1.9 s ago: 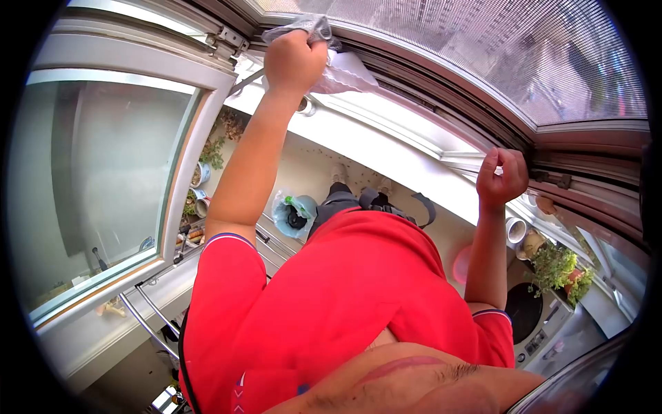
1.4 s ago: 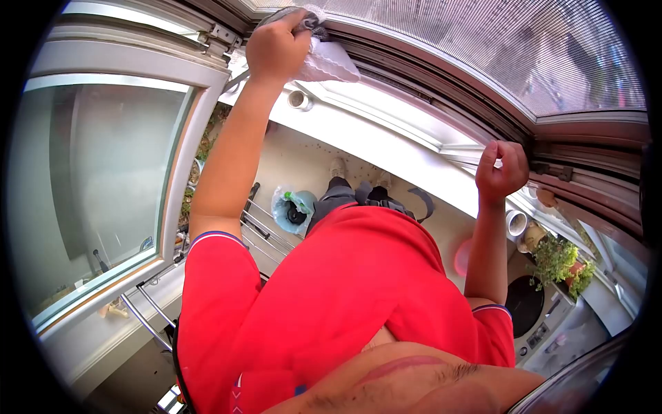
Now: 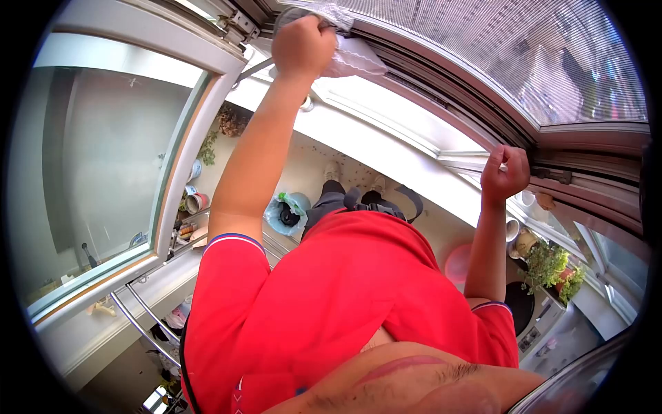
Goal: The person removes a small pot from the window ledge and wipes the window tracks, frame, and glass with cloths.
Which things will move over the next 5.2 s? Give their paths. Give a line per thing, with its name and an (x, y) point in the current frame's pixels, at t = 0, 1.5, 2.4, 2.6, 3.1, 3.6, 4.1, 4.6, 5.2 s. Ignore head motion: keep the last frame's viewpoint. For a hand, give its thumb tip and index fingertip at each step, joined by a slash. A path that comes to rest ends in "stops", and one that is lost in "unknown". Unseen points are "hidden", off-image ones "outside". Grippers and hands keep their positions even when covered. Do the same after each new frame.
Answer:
silver mesh scrubbing cloth: (317, 16) (334, 59) (395, 83) (349, 63) (403, 86) (370, 69) (386, 75) (298, 141) (307, 152)
white cleaning cloth: (354, 58) (355, 102) (410, 130) (370, 105) (421, 135) (384, 118) (404, 129) (317, 174) (324, 183)
left hand: (330, 26)/(325, 24) (352, 74)/(344, 84) (412, 108)/(396, 110) (360, 76)/(349, 82) (419, 108)/(409, 110) (384, 91)/(373, 95) (404, 97)/(390, 106) (306, 147)/(303, 151) (316, 158)/(315, 159)
right hand: (501, 144)/(500, 150) (498, 147)/(499, 151) (498, 145)/(498, 150) (498, 146)/(498, 151) (502, 128)/(502, 138) (503, 129)/(502, 138) (501, 129)/(500, 136) (386, 86)/(376, 72) (358, 60)/(353, 53)

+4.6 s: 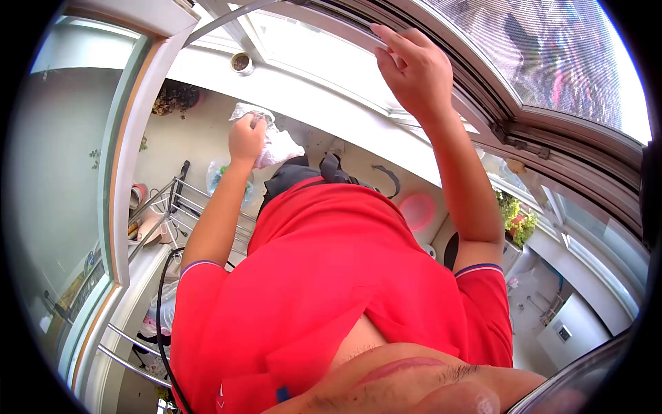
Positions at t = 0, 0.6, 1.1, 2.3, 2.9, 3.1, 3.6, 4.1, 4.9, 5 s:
silver mesh scrubbing cloth: (252, 112) (261, 122) (275, 80) (345, 132) (346, 120) (326, 116) (330, 139) (323, 141) (340, 122) (347, 126)
white cleaning cloth: (277, 147) (284, 156) (300, 127) (315, 179) (322, 181) (328, 177) (319, 198) (305, 195) (335, 177) (336, 190)
left hand: (262, 117)/(258, 123) (273, 128)/(270, 129) (271, 83)/(285, 86) (327, 134)/(329, 103) (325, 127)/(332, 127) (320, 112)/(330, 121) (316, 144)/(328, 139) (306, 139)/(320, 134) (328, 149)/(333, 130) (331, 152)/(336, 135)
right hand: (385, 51)/(376, 35) (350, 19)/(344, 10) (321, 62)/(319, 51) (348, 137)/(333, 117) (357, 109)/(354, 94) (338, 126)/(324, 120) (334, 137)/(335, 125) (341, 163)/(325, 150) (335, 139)/(338, 135) (342, 135)/(341, 131)

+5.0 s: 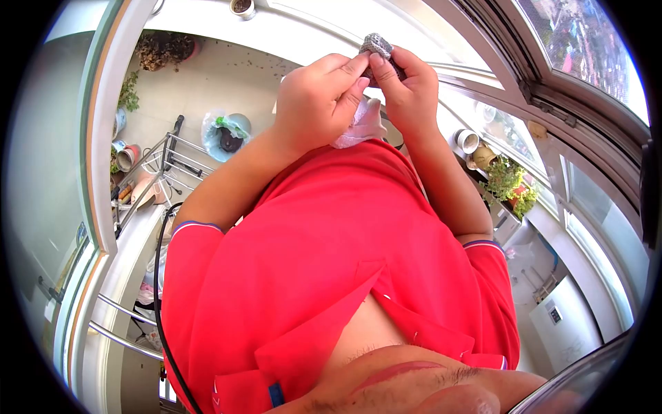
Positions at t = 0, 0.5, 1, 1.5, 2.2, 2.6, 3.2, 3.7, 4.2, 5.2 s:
silver mesh scrubbing cloth: (378, 51) (358, 64) (365, 43) (404, 17) outside outside outside (476, 9) (477, 13) outside
white cleaning cloth: (362, 122) (349, 125) (362, 106) (405, 93) (484, 83) (506, 54) (506, 53) (504, 52) (501, 52) (497, 53)
left hand: (358, 78)/(366, 59) (355, 58)/(360, 70) (356, 46)/(359, 44) (411, 26)/(403, 17) outside outside outside (468, 4)/(471, 1) (467, 5)/(472, 3) outside
right hand: (371, 61)/(367, 58) (373, 66)/(358, 53) (365, 60)/(368, 35) (400, 34)/(412, 17) (491, 70)/(511, 51) (517, 44)/(525, 35) (516, 44)/(524, 36) (514, 43)/(522, 35) (513, 43)/(522, 37) (510, 47)/(520, 39)

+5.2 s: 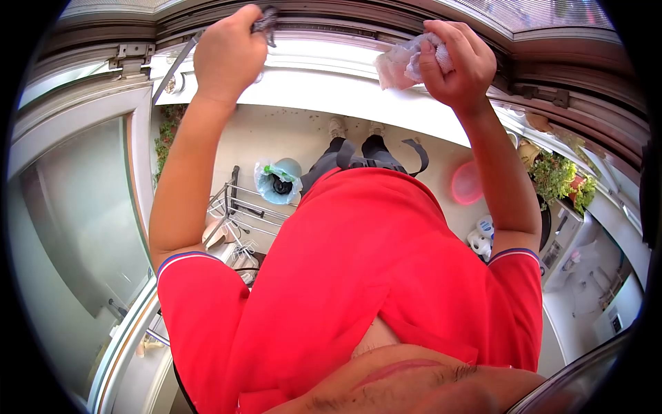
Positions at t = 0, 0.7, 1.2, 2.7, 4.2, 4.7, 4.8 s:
silver mesh scrubbing cloth: (266, 23) (289, 22) (290, 15) (282, 15) (282, 14) (280, 14) (261, 16)
left hand: (260, 29)/(257, 21) (294, 23)/(282, 19) (297, 21)/(277, 11) (299, 18)/(276, 8) (300, 17)/(281, 12) (294, 15)/(276, 10) (277, 18)/(259, 15)

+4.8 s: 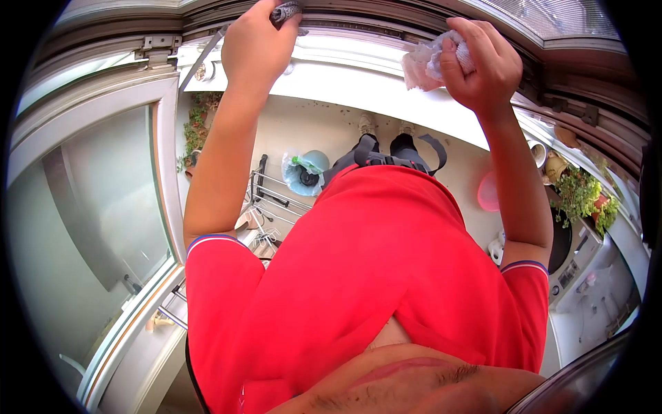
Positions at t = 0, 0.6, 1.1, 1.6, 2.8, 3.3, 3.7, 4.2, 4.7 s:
silver mesh scrubbing cloth: (286, 12) (270, 15) (300, 15) (281, 20) (197, 98) (192, 151) (192, 155) (140, 60) (175, 61)
white cleaning cloth: (432, 62) (429, 60) (430, 60) (425, 63) (421, 67) (218, 169) (205, 182) (212, 162) (200, 151)
left hand: (301, 15)/(283, 11) (289, 17)/(274, 16) (312, 19)/(297, 12) (284, 28)/(277, 14) (187, 105)/(198, 96) (192, 163)/(189, 148) (181, 157)/(199, 147) (170, 150)/(190, 121) (160, 156)/(179, 153)
right hand: (448, 39)/(453, 23) (448, 37)/(449, 20) (448, 39)/(450, 20) (447, 37)/(448, 18) (452, 35)/(446, 18) (227, 155)/(218, 150) (199, 173)/(186, 150) (142, 65)/(141, 49) (187, 62)/(184, 57)

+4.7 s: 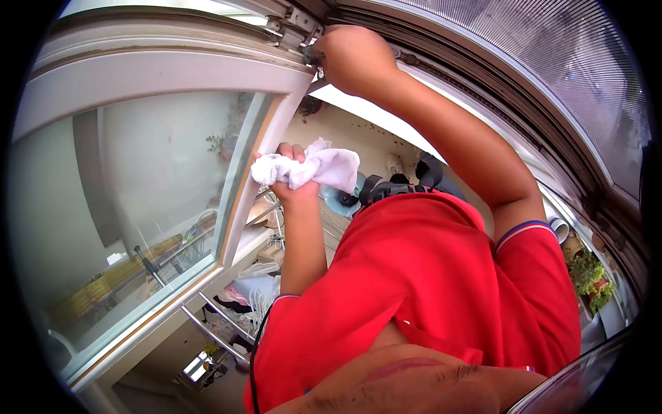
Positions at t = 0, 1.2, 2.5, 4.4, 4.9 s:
silver mesh scrubbing cloth: (313, 55) (247, 35) (239, 20) hidden (264, 7)
left hand: (252, 154)/(282, 161) (250, 156)/(278, 134) (252, 153)/(283, 135) unknown
right hand: (330, 64)/(324, 54) (244, 44)/(238, 33) (255, 29)/(251, 14) unknown

